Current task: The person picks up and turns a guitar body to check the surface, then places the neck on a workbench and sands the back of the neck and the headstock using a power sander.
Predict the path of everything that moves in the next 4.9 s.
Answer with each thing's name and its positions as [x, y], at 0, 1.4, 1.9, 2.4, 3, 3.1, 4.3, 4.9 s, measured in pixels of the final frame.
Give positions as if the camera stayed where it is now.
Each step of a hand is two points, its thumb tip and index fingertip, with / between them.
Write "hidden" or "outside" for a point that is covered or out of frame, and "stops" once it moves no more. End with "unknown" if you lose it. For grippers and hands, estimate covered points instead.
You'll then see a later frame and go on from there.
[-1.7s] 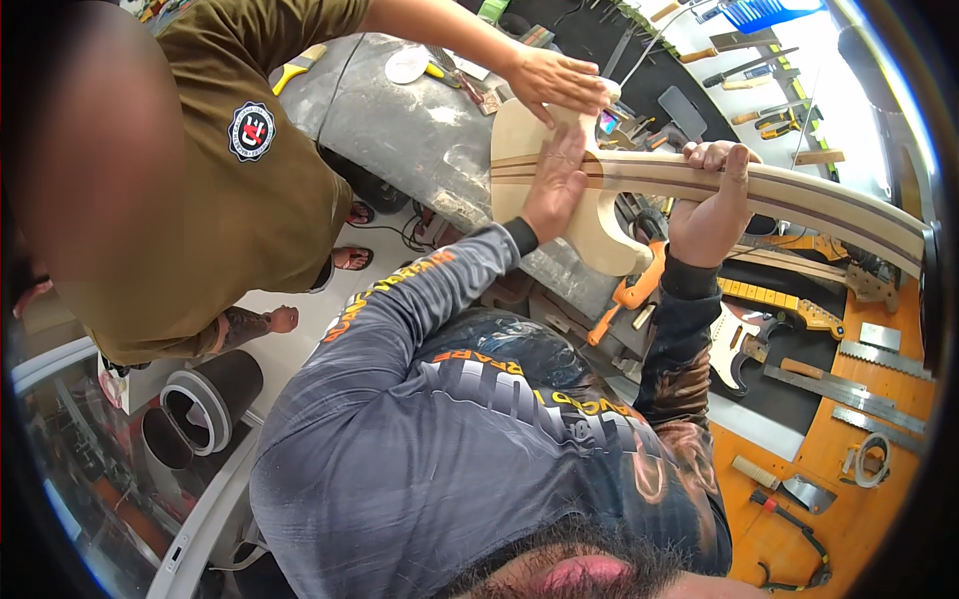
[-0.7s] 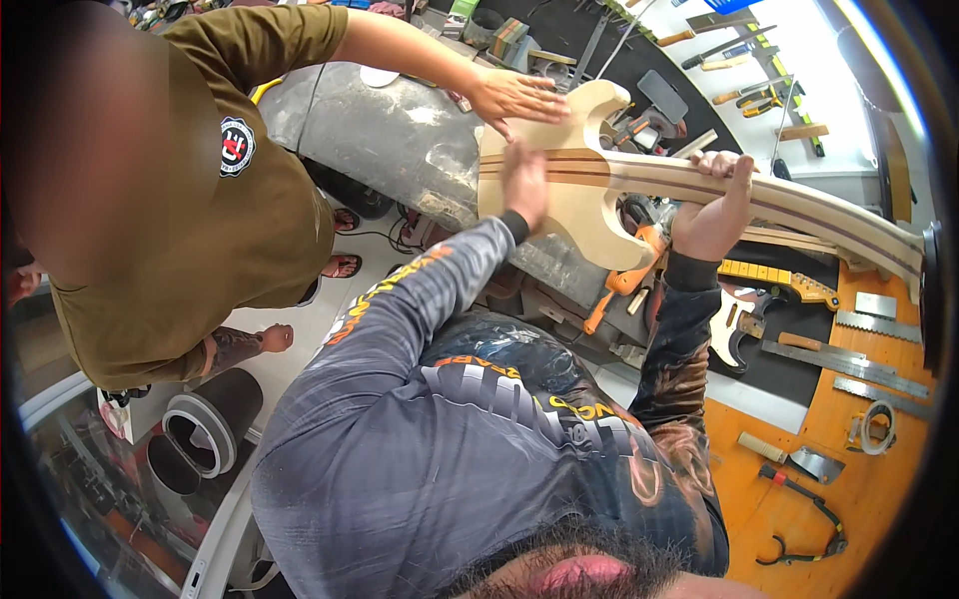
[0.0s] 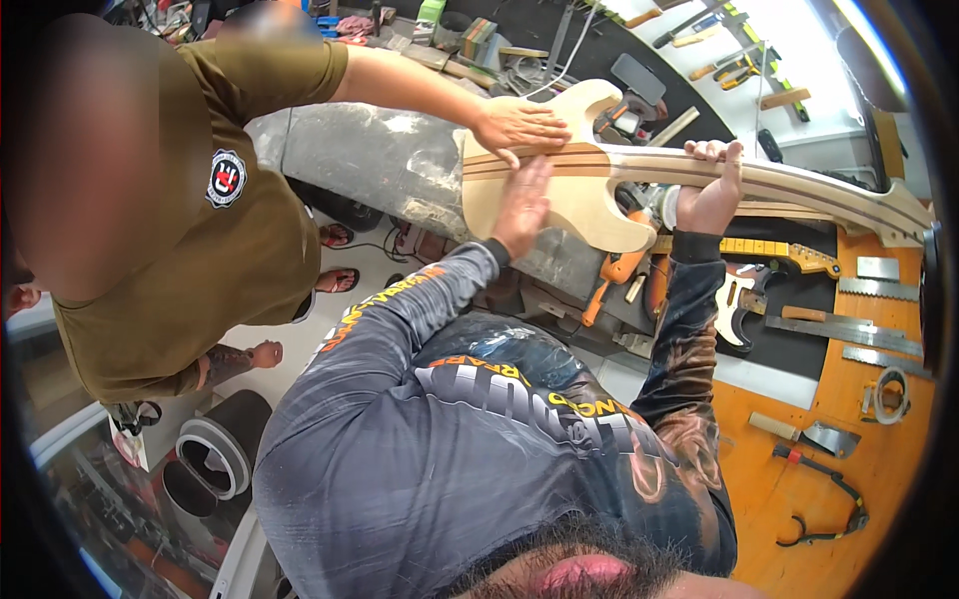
unfinished wooden guitar: [622, 163] [647, 166] [597, 144] [585, 124] [608, 116] [612, 115] [599, 104] [599, 104]
left hand: [542, 194]/[538, 161] [520, 180]/[506, 140] [490, 71]/[469, 42] [481, 132]/[471, 103] [475, 144]/[479, 124] [476, 142]/[480, 124] [367, 364]/[362, 357] [365, 324]/[364, 310]
right hand: [736, 140]/[726, 150] [625, 96]/[639, 62] [609, 28]/outside [620, 56]/[613, 45] [663, 45]/[642, 43] [666, 45]/[645, 41] [557, 284]/[557, 269] [619, 130]/[638, 121]

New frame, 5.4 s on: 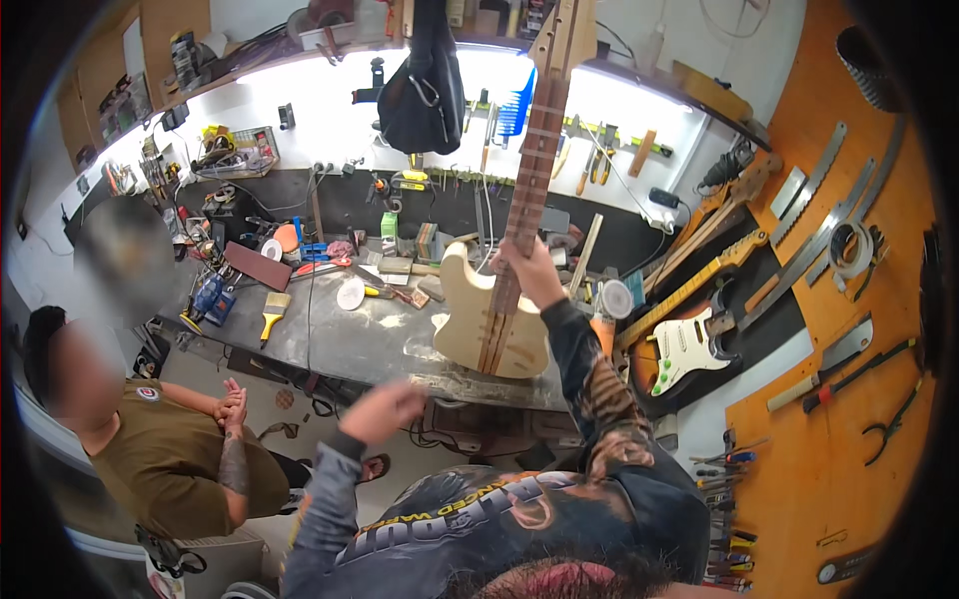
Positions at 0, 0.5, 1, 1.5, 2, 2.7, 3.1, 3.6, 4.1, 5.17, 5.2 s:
unfinished wooden guitar: [514, 267] [467, 296] [361, 387] [398, 359] [410, 363] [421, 358] [425, 360] [397, 353] [370, 345] [381, 342] [392, 346]
left hand: [416, 406]/[421, 390] outside unknown
right hand: [500, 240]/[503, 240] [461, 291]/[466, 276] [413, 383]/[406, 351] [380, 368]/[383, 353] [404, 372]/[406, 359] [423, 366]/[426, 352] [428, 369]/[431, 352] [429, 385]/[431, 363] [397, 373]/[394, 354] [390, 360]/[394, 343] [400, 364]/[406, 349]

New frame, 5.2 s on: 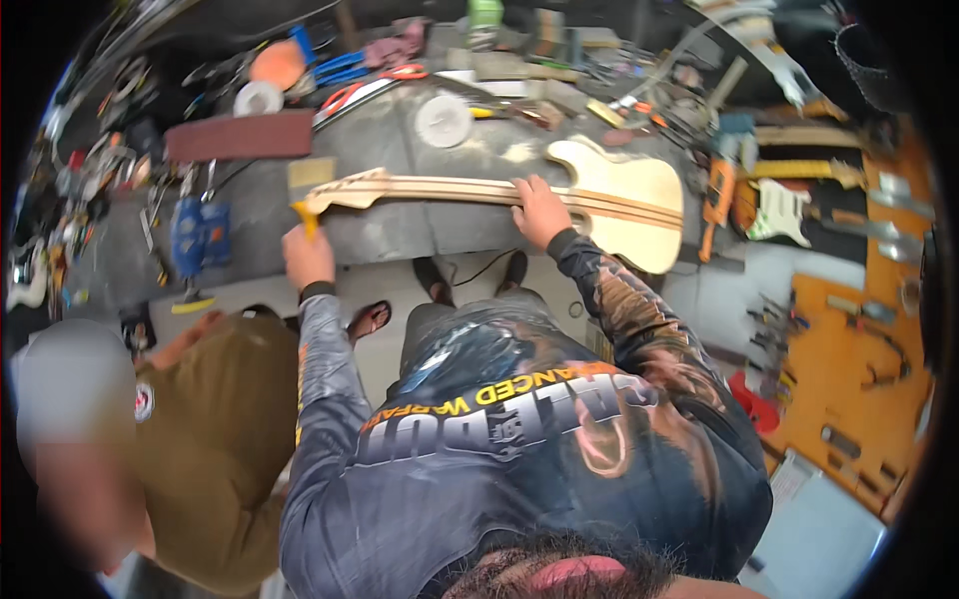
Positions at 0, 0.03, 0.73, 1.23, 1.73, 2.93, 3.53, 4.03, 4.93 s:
unfinished wooden guitar: [532, 195] [549, 201] [579, 207] [579, 207] [579, 207] [561, 181] [563, 199] [566, 203] [574, 217]
orange power sander: [721, 187] [721, 187] [721, 187] [719, 189] [744, 212] [469, 419] [500, 466] [483, 457] [449, 391]
white sanding disc: [756, 165] [756, 165] [756, 165] [747, 162] [770, 195] [527, 384] [528, 428] [512, 414] [507, 350]
left hand: [333, 219]/[312, 215] [321, 222]/[306, 221] [301, 246]/[272, 238] [482, 328]/[472, 306] [550, 323]/[540, 305] [437, 432]/[441, 406] [485, 481]/[485, 451] [464, 468]/[460, 441] [458, 390]/[428, 362]
right hand: [525, 205]/[526, 181] [540, 209]/[543, 187] [686, 245]/[700, 241] [703, 175]/[719, 178] [723, 207]/[745, 200] [643, 230]/[650, 207] [553, 204]/[548, 188] [390, 238]/[383, 220] [508, 338]/[495, 326]

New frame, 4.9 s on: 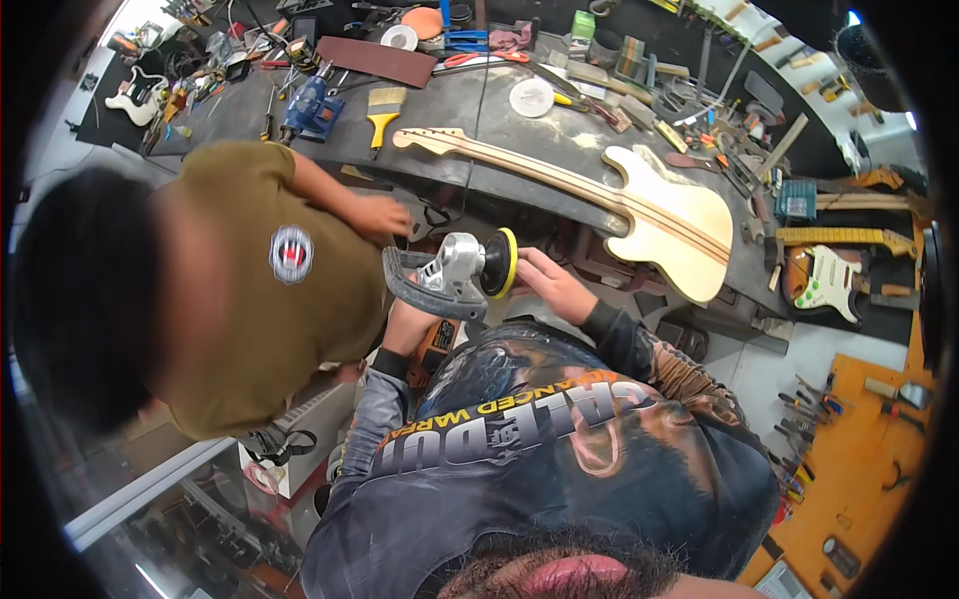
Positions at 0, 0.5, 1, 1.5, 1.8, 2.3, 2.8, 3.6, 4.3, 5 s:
orange power sander: [445, 292] [400, 232] [381, 201] [351, 163] [327, 160] [315, 165] [297, 173] [307, 188] [292, 199] [315, 166]
white sanding disc: [512, 262] [450, 173] [431, 152] [399, 119] [374, 122] [364, 130] [443, 95] stops
white sanding disc: [530, 97] [530, 97] [530, 97] [530, 97] [530, 97] [530, 97] [530, 97] [549, 112] [429, 225] [405, 130]
left hand: [454, 298]/[438, 269] [398, 240]/[380, 217] [342, 192]/[369, 185] [327, 145]/[365, 157] [315, 146]/[346, 160] [300, 150]/[330, 168] [272, 157]/[314, 175] [279, 169]/[328, 187] [264, 185]/[315, 192] [318, 187]/[306, 152]
right hand: [518, 259]/[510, 254] [453, 140]/[431, 162] [436, 125]/[434, 129] [388, 142]/[402, 108] [363, 143]/[377, 123] [378, 136]/[386, 133] [524, 97]/[543, 106] [557, 124]/[569, 110] [441, 232]/[459, 245] [457, 107]/[405, 112]

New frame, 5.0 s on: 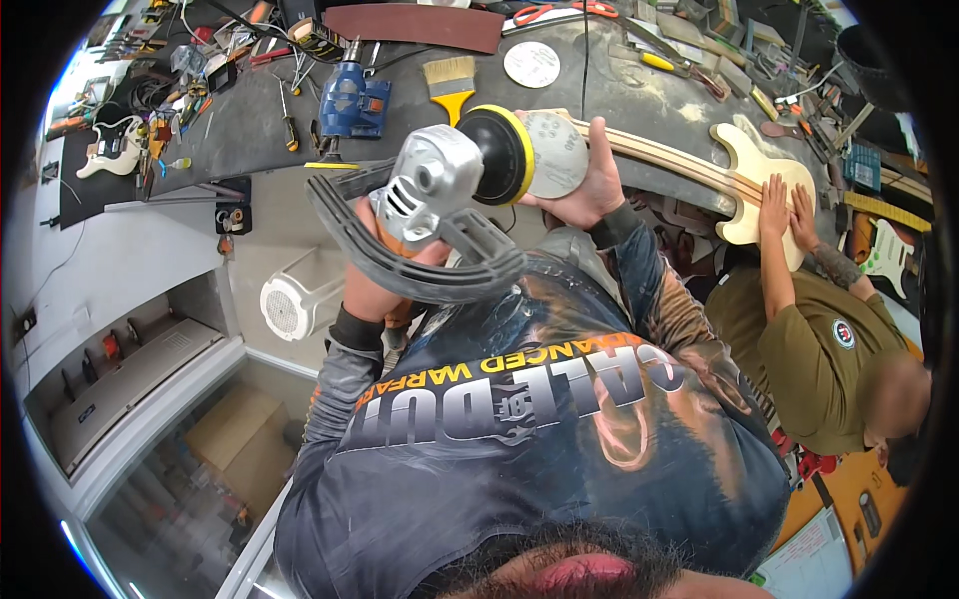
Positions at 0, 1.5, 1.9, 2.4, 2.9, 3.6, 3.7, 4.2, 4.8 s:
orange power sander: [424, 210] [463, 209] [461, 212] [434, 203] [441, 224] [470, 189] [465, 190] [459, 176] [451, 194]
white sanding disc: [551, 154] [517, 159] [513, 168] hidden hidden hidden hidden hidden hidden
left hand: [444, 242]/[399, 188] [492, 242]/[455, 192] [489, 246]/[457, 199] [455, 240]/[428, 205] [427, 307]/[412, 272] [438, 296]/[432, 289] [439, 301]/[430, 290] [402, 310]/[425, 301] [412, 320]/[431, 309]
right hand: [601, 113]/[522, 112] [541, 119]/[482, 122] [527, 130]/[474, 131] [478, 139]/[469, 123] [456, 240]/[448, 227] [487, 175]/[490, 161] [478, 174]/[486, 161] [465, 157]/[489, 150] [456, 166]/[470, 159]

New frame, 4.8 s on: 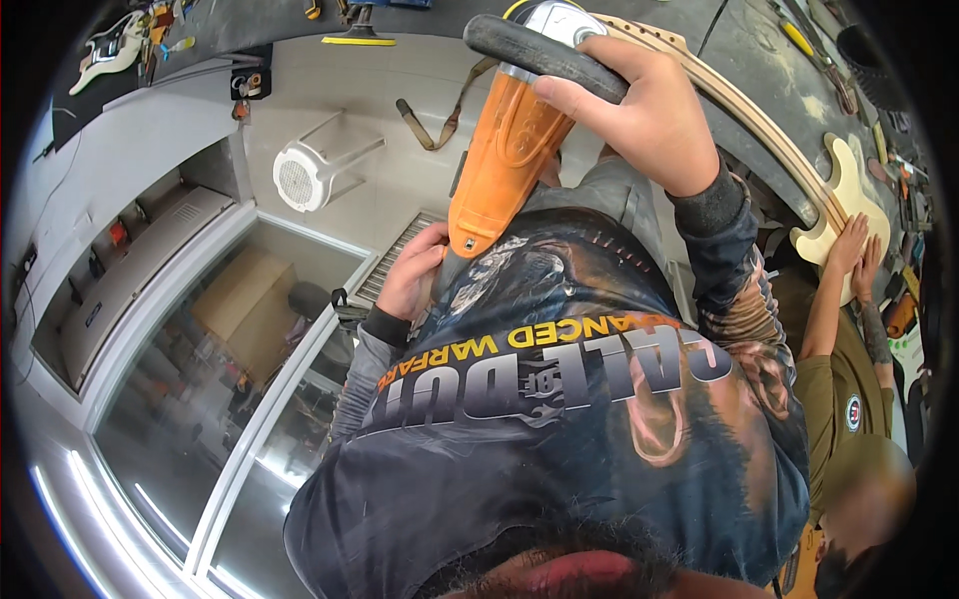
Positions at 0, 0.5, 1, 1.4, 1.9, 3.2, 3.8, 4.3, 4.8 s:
orange power sander: [521, 105] [526, 101] [521, 116] [531, 112] [542, 102] [578, 84] [594, 85] [602, 84] [591, 85]
left hand: [441, 242]/[465, 226] [465, 227]/[467, 218] [455, 236]/[460, 213] [458, 230]/[465, 209] [479, 225]/[472, 196] [489, 197]/[488, 170] [502, 193]/[502, 165] [510, 193]/[510, 166] [497, 183]/[498, 182]
right hand: [546, 84]/[564, 73] [546, 92]/[566, 75] [529, 117]/[562, 104] [547, 112]/[578, 102] [569, 91]/[597, 94] [623, 57]/[643, 81] [644, 58]/[660, 86] [650, 58]/[665, 83] [630, 63]/[648, 83]

